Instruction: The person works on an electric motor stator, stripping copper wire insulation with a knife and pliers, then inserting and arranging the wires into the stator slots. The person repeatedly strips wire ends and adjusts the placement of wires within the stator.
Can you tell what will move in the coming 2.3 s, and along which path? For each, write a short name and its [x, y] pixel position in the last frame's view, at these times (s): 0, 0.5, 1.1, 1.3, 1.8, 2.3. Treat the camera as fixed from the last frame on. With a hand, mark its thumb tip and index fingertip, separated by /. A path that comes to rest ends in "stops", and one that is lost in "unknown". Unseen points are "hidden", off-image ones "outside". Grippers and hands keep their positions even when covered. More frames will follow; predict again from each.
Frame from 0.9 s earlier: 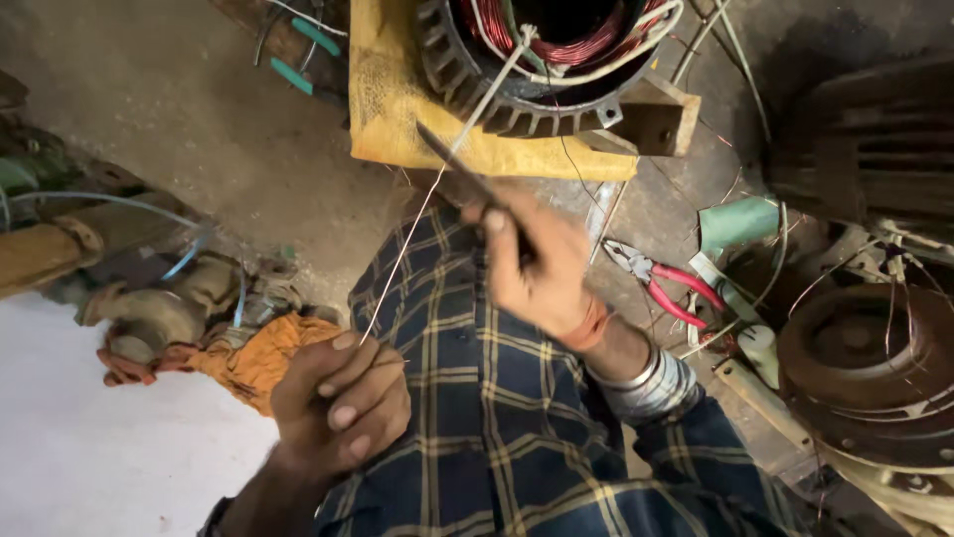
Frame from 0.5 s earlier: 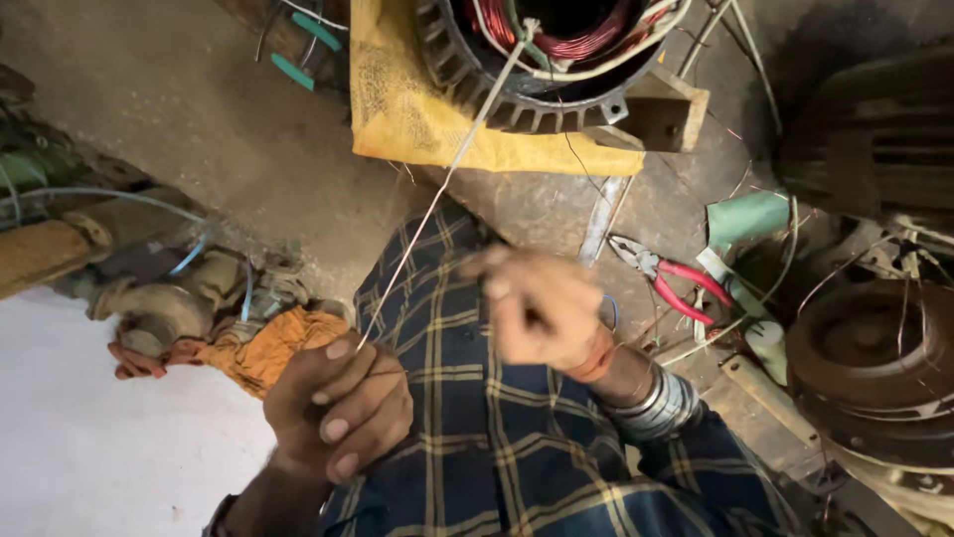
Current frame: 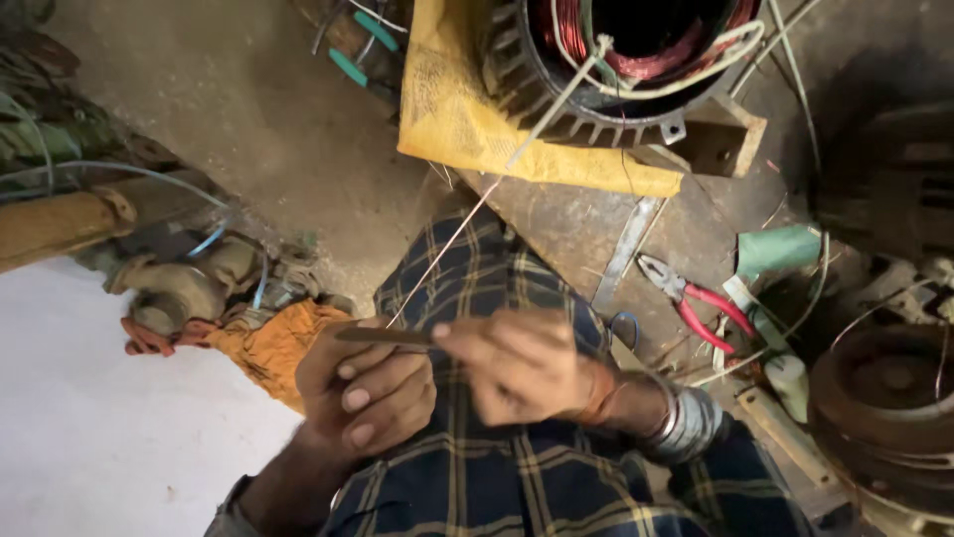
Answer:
thin dark knife blade: [413, 340] [531, 237] [448, 315] [433, 344] [430, 335] [419, 334]
left hand: [358, 318]/[337, 380] [332, 408]/[330, 469] [406, 344]/[408, 371] [394, 341]/[400, 390] [383, 347]/[367, 406] [361, 347]/[340, 370]
right hand: [509, 289]/[480, 290] [561, 248]/[563, 223] [516, 306]/[491, 293] [517, 301]/[487, 282] [504, 300]/[476, 286] [516, 313]/[483, 296]

